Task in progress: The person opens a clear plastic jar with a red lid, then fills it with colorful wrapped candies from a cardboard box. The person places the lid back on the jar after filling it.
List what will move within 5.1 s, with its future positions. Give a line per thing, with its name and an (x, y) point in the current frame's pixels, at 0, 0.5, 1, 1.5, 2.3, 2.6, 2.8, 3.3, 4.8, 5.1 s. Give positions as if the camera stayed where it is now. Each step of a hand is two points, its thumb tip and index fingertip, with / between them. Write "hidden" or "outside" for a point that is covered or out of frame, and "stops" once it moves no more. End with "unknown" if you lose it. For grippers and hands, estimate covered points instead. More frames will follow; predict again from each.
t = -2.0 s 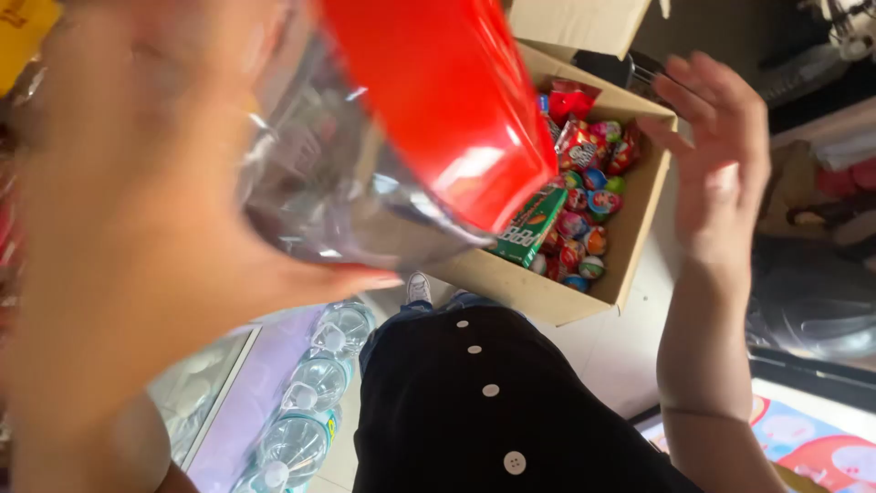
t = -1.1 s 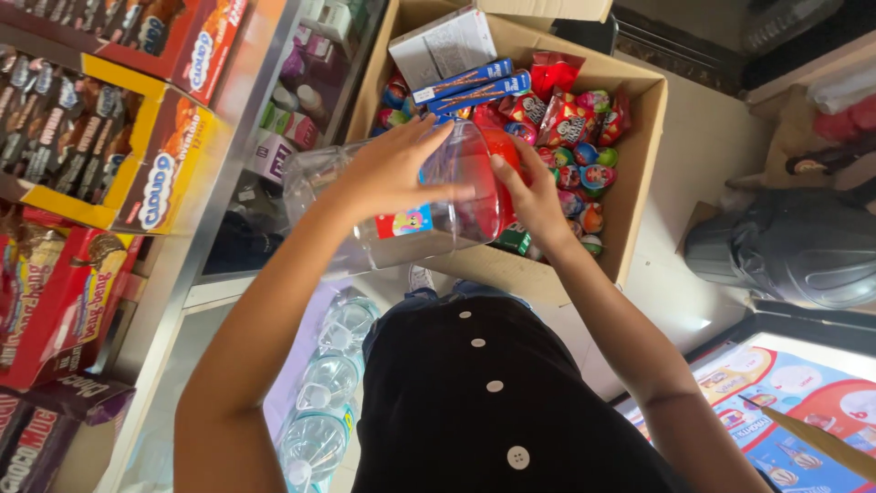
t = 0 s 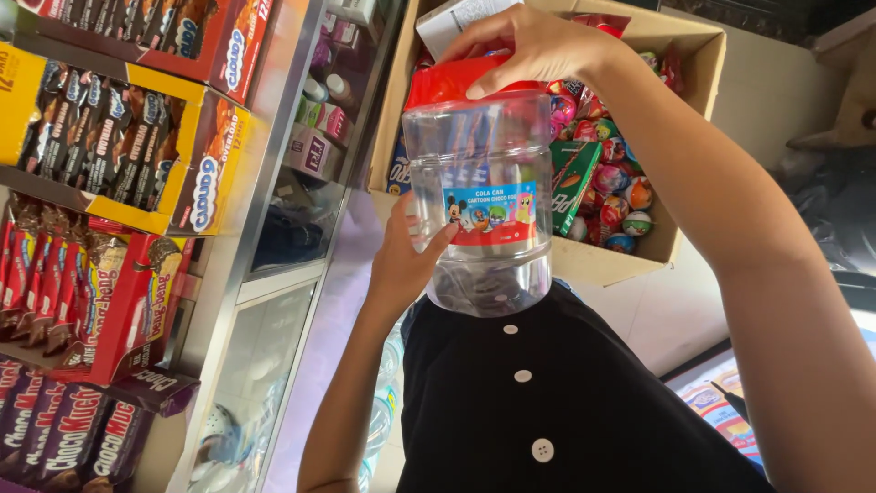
clear plastic jar with cartoon label: (482, 203) (482, 208) (473, 225) (489, 218) (498, 221) (489, 239) (489, 254) (463, 295) (377, 321) (354, 312)
red jar lid with handle: (468, 82) (475, 92) (454, 120) (451, 122) (451, 127) (436, 143) (433, 157) (413, 190) (423, 248) (409, 238)
blue and pink wrapped candy egg: (655, 136) (655, 136) (655, 136) (632, 157) (631, 128) (608, 142) hidden hidden hidden hidden
left hand: (453, 228)/(408, 193) (423, 206)/(404, 182) (408, 136)/(402, 111) (407, 148)/(395, 123) (411, 150)/(397, 127) (398, 171)/(383, 146) (400, 184)/(384, 160) (393, 228)/(343, 187) (336, 332)/(366, 298) (306, 296)/(340, 269)
right hand: (476, 99)/(447, 64) (482, 110)/(454, 77) (522, 72)/(508, 55) (626, 174)/(644, 144) (650, 97)/(606, 125) (595, 150)/(615, 128) (573, 118)/(589, 97) (452, 189)/(411, 160) (464, 339)/(455, 277) (488, 331)/(461, 297)

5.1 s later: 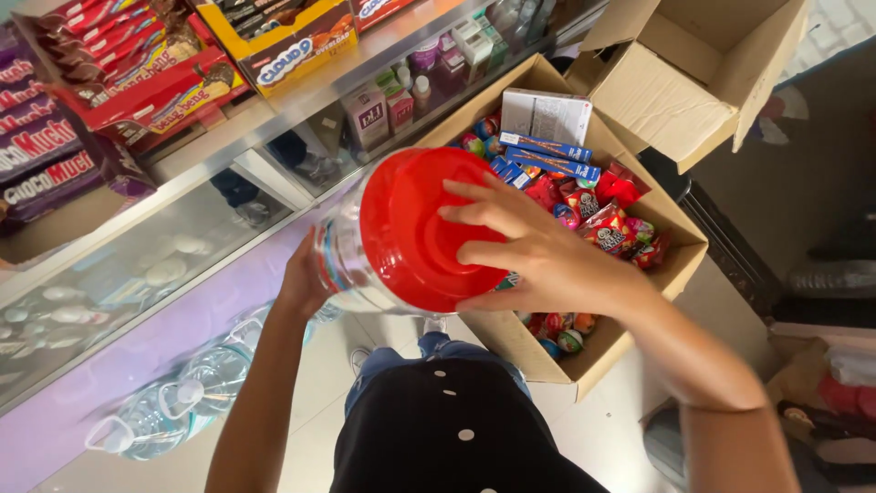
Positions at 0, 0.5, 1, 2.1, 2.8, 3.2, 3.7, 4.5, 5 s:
clear plastic jar with cartoon label: (353, 253) (342, 313) (405, 304) (386, 233) (409, 258) (370, 256) (393, 244) (427, 188) (417, 207)
red jar lid with handle: (435, 229) (430, 324) (475, 390) (468, 259) (496, 263) (461, 251) (484, 232) (542, 181) (524, 193)
left hand: (310, 227)/(350, 229) (389, 241)/(411, 249) (448, 263)/(459, 281) (336, 210)/(360, 209) (345, 231)/(376, 237) (325, 248)/(349, 237) (339, 254)/(360, 238) (352, 233)/(340, 210) (326, 226)/(342, 213)
right hand: (468, 314)/(471, 270) (552, 345)/(513, 344) (602, 426)/(620, 407) (505, 289)/(461, 272) (544, 186)/(524, 174) (537, 196)/(529, 184) (552, 182)/(537, 174) (531, 191)/(559, 153) (507, 227)/(544, 200)

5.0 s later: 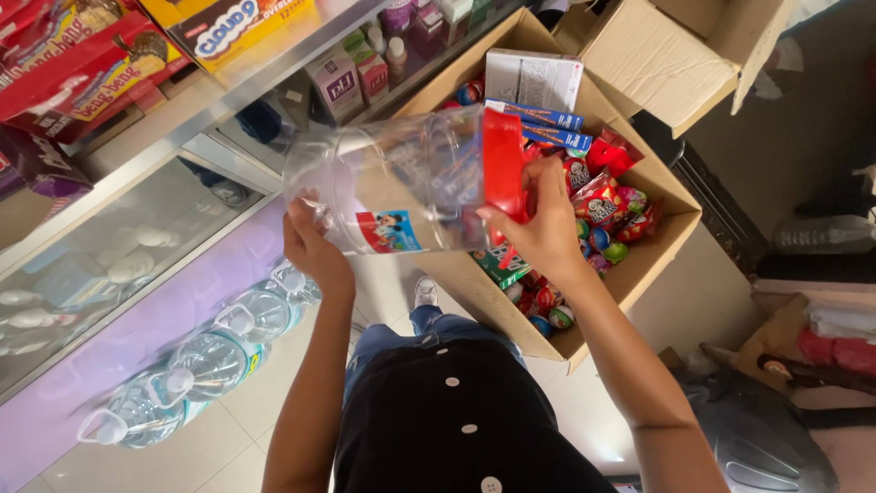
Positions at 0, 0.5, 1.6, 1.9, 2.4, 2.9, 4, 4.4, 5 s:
clear plastic jar with cartoon label: (390, 185) (400, 162) (458, 98) (384, 52) stops
red jar lid with handle: (504, 167) (545, 170) (598, 125) (480, 166) (411, 194) (364, 163) (387, 226) (386, 231) (362, 183)
left hand: (291, 209)/(309, 194) (278, 162)/(307, 171) (379, 90)/(395, 93) (405, 183)/(404, 121) (340, 195)/(365, 162) (362, 224)/(349, 175) (387, 340)/(377, 287) (402, 334)/(405, 299) (412, 303)/(377, 263)
right hand: (486, 205)/(525, 174) (556, 247)/(594, 206) (585, 182)/(625, 149) (494, 248)/(529, 207) (533, 200)/(519, 173) (509, 196)/(503, 187) (511, 282)/(520, 249) (501, 271)/(513, 248) (478, 260)/(476, 245)

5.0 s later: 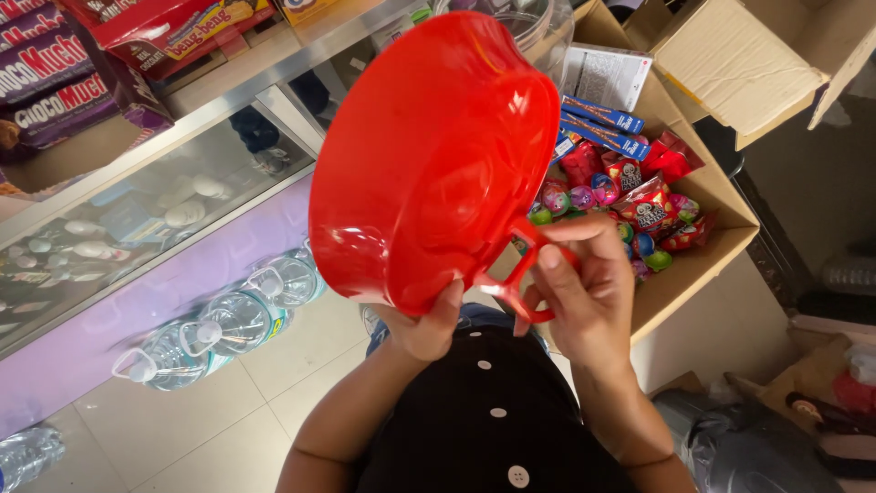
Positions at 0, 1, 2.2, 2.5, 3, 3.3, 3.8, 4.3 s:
red jar lid with handle: (435, 164) (474, 142) (506, 159) (497, 169) (494, 191) (504, 216) (518, 248) (523, 251)
left hand: (461, 290)/(433, 245) (484, 241)/(439, 183) (512, 264)/(421, 205) (516, 269)/(409, 215) (513, 284)/(396, 224) (514, 285)/(439, 242) (515, 292)/(479, 249) (515, 280)/(483, 257)
right hand: (547, 251)/(545, 237) (546, 230)/(568, 224) (557, 236)/(617, 174) (565, 238)/(602, 182) (562, 247)/(595, 196) (546, 257)/(602, 184) (547, 278)/(589, 208) (568, 270)/(601, 211)

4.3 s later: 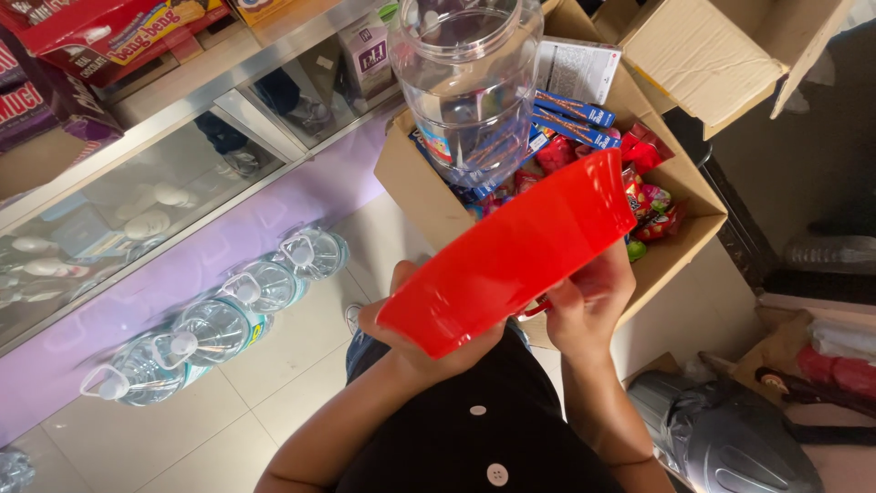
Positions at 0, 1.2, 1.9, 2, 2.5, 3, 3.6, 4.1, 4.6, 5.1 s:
red jar lid with handle: (506, 253) (489, 245) (470, 219) (467, 206) (470, 200) (492, 213) (491, 172) (523, 129) (530, 139) (534, 127)
left hand: (500, 282)/(465, 263) (502, 327)/(456, 308) (496, 293)/(470, 260) (488, 292)/(456, 253) (475, 294)/(421, 246) (501, 316)/(470, 284) (477, 279)/(377, 232) (527, 261)/(390, 133) (520, 245)/(404, 143) (509, 228)/(408, 138)
right hand: (552, 271)/(584, 209) (553, 259)/(560, 263) (531, 245)/(544, 239) (532, 241)/(552, 238) (547, 248)/(562, 242) (560, 249)/(563, 227) (544, 243)/(570, 230) (533, 226)/(588, 147) (531, 234)/(590, 171) (540, 226)/(581, 164)

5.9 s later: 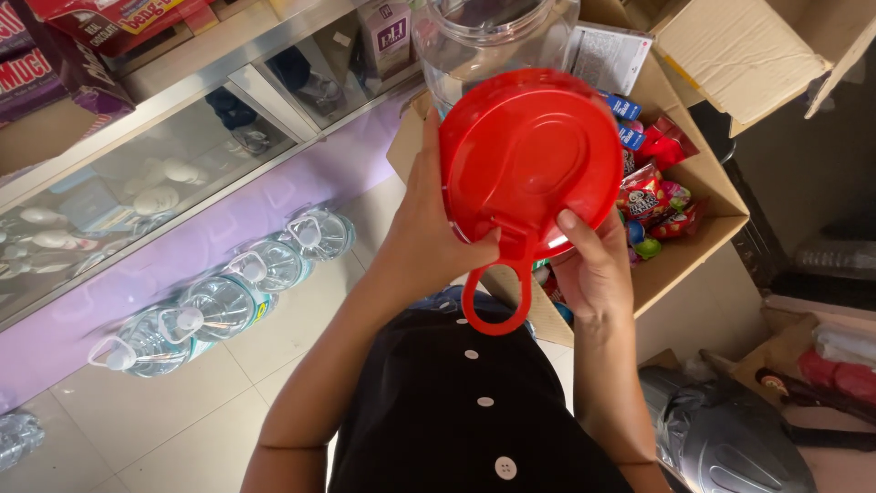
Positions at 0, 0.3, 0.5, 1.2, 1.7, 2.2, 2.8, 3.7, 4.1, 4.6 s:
clear plastic jar with cartoon label: (495, 44) (495, 44) (495, 44) (495, 44) (495, 44) (495, 44) (492, 60) (401, 24) (452, 100) (471, 113)
red jar lid with handle: (530, 164) (528, 171) (529, 174) (533, 174) (528, 172) (546, 159) (702, 96) (560, 55) stops
orange and green wrapped candy egg: hidden hidden hidden hidden hidden hidden (543, 184) (543, 184) (539, 180) (659, 143)
left hand: (498, 235)/(424, 99) (475, 225)/(431, 200) (464, 222)/(451, 237) (461, 209)/(449, 214) (462, 208)/(450, 211) (483, 197)/(470, 208) (472, 123)/(416, 25) (387, 186)/(293, 116) (432, 211)/(410, 157) (453, 222)/(490, 185)
right hand: (568, 215)/(573, 182) (532, 228)/(567, 190) (524, 233)/(575, 197) (525, 242)/(587, 217) (520, 240)/(580, 208) (545, 220)/(602, 197) (713, 103)/(748, 86) (595, 90)/(608, 72) (523, 192)/(539, 175) (652, 152)/(657, 120)

